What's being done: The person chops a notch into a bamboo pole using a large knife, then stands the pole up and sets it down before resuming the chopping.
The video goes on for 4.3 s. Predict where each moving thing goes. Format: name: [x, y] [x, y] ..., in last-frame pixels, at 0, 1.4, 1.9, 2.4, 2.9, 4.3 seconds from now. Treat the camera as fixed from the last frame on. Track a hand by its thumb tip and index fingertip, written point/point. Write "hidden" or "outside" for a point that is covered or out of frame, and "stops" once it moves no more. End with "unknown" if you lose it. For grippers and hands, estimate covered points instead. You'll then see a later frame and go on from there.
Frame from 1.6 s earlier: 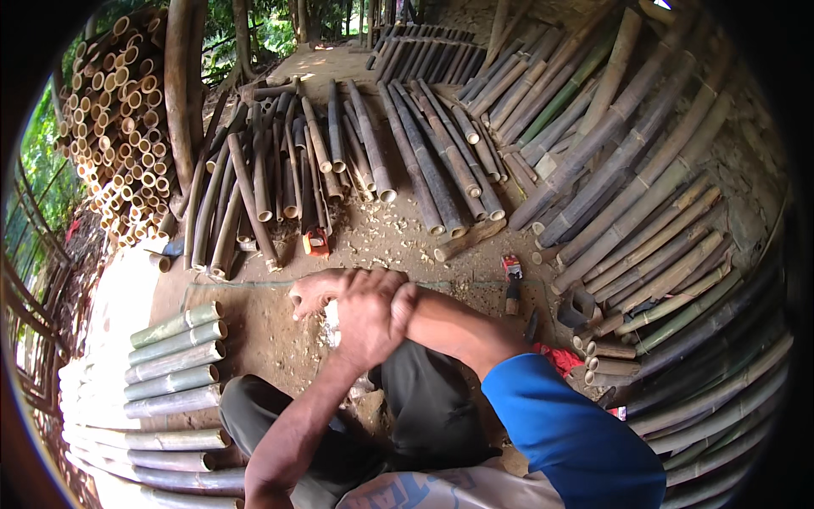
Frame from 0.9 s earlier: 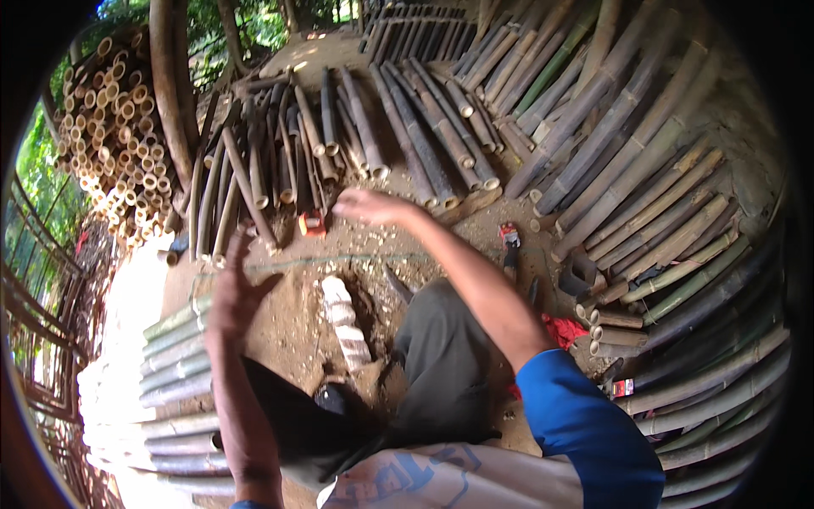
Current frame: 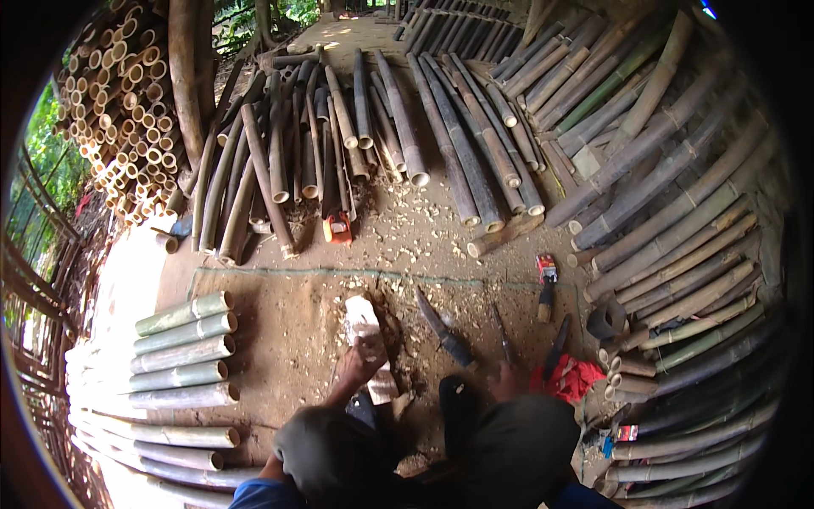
long purplish-brown bamboo pole: [441, 134] [441, 134] [441, 134] [441, 134] [439, 143] [471, 183]
left hand: [388, 361]/[368, 336] [417, 315]/[407, 283] [410, 304]/[404, 281] [407, 307]/[398, 285] [405, 307]/[397, 285] [420, 299]/[407, 276]
right hand: [487, 378]/[500, 361] [508, 272]/[510, 270] [520, 212]/[520, 217] [490, 209]/[490, 203] [449, 232]/[449, 230] [525, 324]/[501, 325]

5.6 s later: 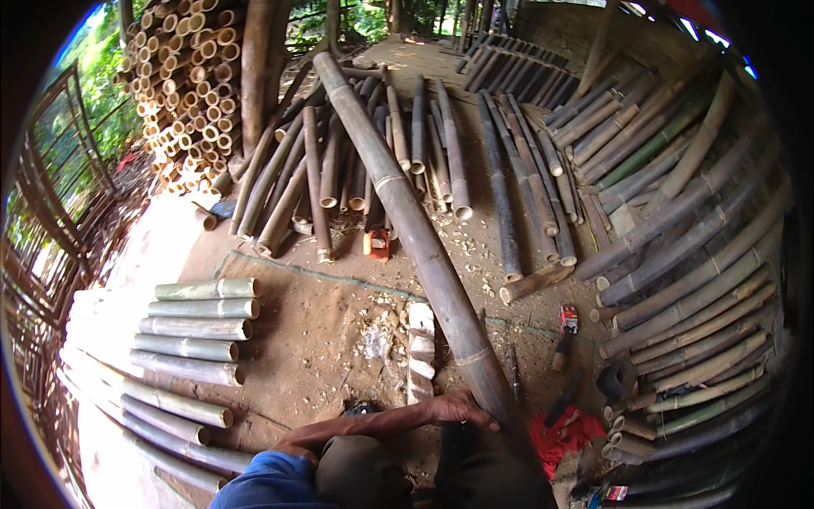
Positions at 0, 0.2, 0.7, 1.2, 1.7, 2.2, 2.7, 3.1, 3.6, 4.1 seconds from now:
long purplish-brown bamboo pole: [407, 216] [355, 237] [298, 308] [278, 355] [280, 354] [297, 359] [289, 354] [286, 358] [283, 361] [278, 358]
large knife with dark handle: [483, 326] [483, 326] [483, 326] [483, 326] [483, 326] [483, 350] [491, 343] [466, 341] [449, 333] [436, 345]
left hand: [493, 429]/[503, 411] [476, 432]/[489, 411] [406, 378]/[415, 361] [282, 348]/[294, 348] [248, 352]/[237, 356] [353, 375]/[356, 343] [347, 355]/[346, 341] [342, 376]/[344, 357] [333, 372]/[336, 358] [328, 360]/[330, 345]
right hand: [570, 468]/[586, 462] [578, 463]/[596, 455] [612, 443]/[631, 421] [544, 366]/[546, 334] [440, 362]/[440, 337] [478, 378]/[498, 364] [491, 376]/[492, 366] [474, 360]/[475, 356] [465, 364]/[468, 344] [461, 373]/[466, 352]

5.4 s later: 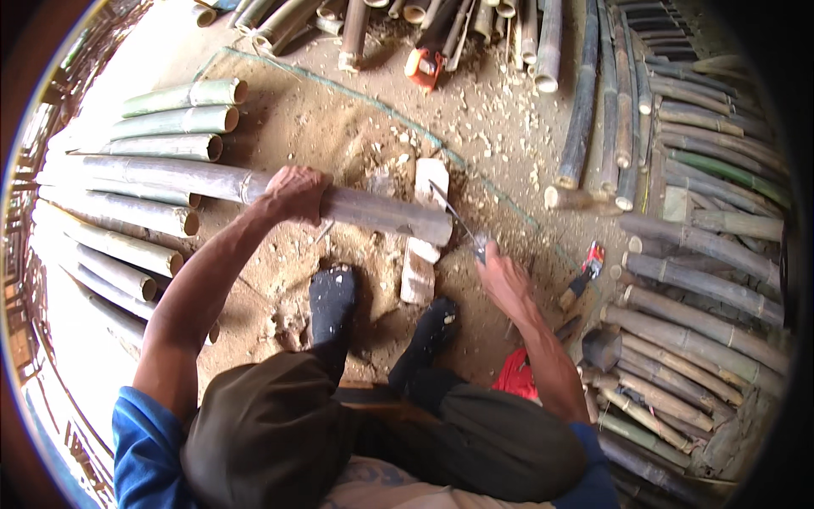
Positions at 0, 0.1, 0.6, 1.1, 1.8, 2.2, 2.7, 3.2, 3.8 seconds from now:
large knife with dark handle: [463, 225] [461, 218] [458, 210] [439, 192] [450, 224] [449, 220] [453, 215] [450, 215] [432, 191]
left hand: [312, 221]/[319, 197] [307, 223]/[314, 199] [326, 194]/[321, 186] [306, 233]/[315, 203] [320, 205]/[325, 191] [319, 206]/[325, 190] [317, 201]/[323, 182] [311, 216]/[319, 194] [301, 209]/[311, 188]
right hand: [475, 260]/[487, 253] [476, 258]/[488, 245] [474, 260]/[490, 244] [461, 254]/[478, 238] [466, 259]/[482, 252] [461, 253]/[480, 248] [467, 242]/[481, 230] [467, 250]/[477, 242] [457, 230]/[471, 220]

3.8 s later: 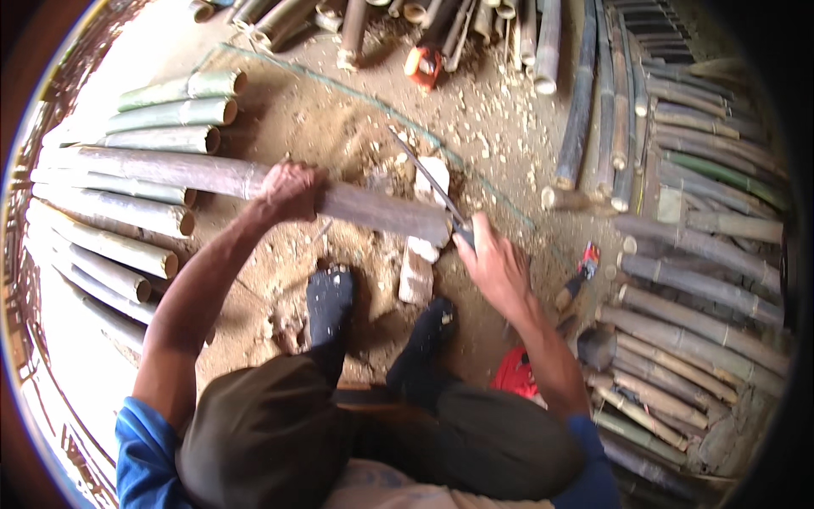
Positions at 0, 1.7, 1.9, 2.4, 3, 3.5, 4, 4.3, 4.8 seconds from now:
large knife with dark handle: [441, 195] [452, 211] [465, 218] [459, 220] [458, 187] [450, 187] [460, 197] [455, 199] [448, 183]
left hand: [306, 207]/[317, 186] [312, 209]/[321, 187] [316, 198]/[325, 181] [327, 184]/[327, 178] [311, 218]/[321, 192] [322, 191]/[325, 181] [327, 191]/[324, 181] [316, 206]/[330, 176] [317, 200]/[325, 185]
right hand: [464, 235]/[479, 225] [469, 243]/[485, 234] [470, 251]/[485, 237] [478, 250]/[491, 242] [471, 244]/[488, 228] [469, 245]/[487, 237] [471, 249]/[489, 233] stops

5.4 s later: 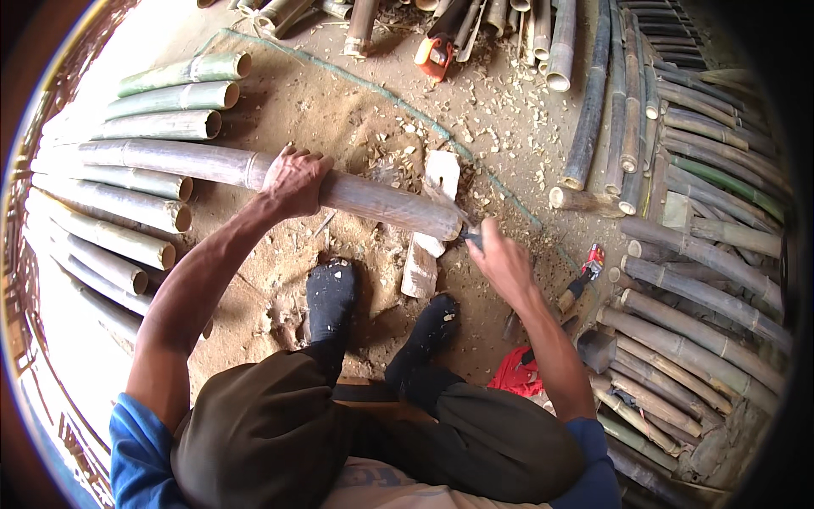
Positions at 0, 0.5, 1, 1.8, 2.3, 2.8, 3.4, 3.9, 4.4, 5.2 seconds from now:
large knife with dark handle: [455, 213] [454, 210] [451, 207] [464, 213] [458, 212] [449, 184] [465, 199] [460, 214] [461, 196] [462, 211]
left hand: [315, 189]/[324, 175] [314, 184]/[317, 168] [298, 214]/[309, 186] [299, 205]/[311, 177] [312, 182]/[313, 173] [307, 187]/[313, 172] [300, 211]/[310, 185] [305, 199]/[313, 180] [309, 188]/[313, 174] [311, 187]/[318, 164]
right hand: [471, 246]/[486, 236] [476, 240]/[488, 229] [470, 232]/[480, 222] [484, 242]/[495, 234] [473, 250]/[485, 240] [468, 226]/[485, 214] [480, 242]/[492, 232] [476, 253]/[487, 245] [480, 242]/[495, 233] [485, 248]/[497, 241]

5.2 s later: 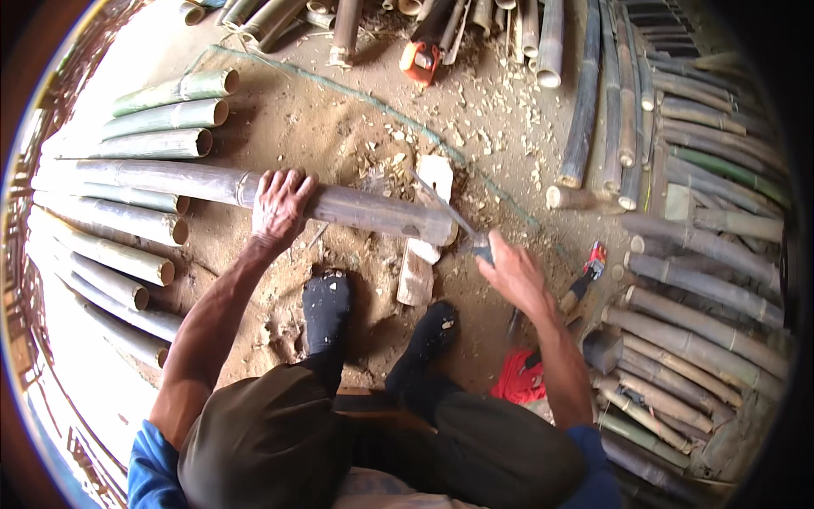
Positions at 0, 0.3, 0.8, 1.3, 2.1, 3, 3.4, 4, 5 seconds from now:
long purplish-brown bamboo pole: [248, 188] [250, 187] [250, 188] [234, 190] [183, 201] [203, 196] hidden hidden hidden
large knife with dark handle: [458, 218] [464, 218] [464, 227] [479, 225] hidden [484, 217] [484, 217] [484, 217] hidden
left hand: [305, 199]/[311, 176] [295, 221]/[304, 191] [303, 195]/[305, 185] [370, 292]/[375, 260] [290, 243]/[293, 238] [112, 139]/[143, 132] unknown
right hand: [482, 255]/[494, 247] [475, 252]/[486, 241] [484, 261]/[496, 248] [478, 264]/[496, 249] [406, 243]/[404, 202] [557, 311]/[574, 294] [471, 253]/[508, 219] [354, 232]/[373, 170] unknown

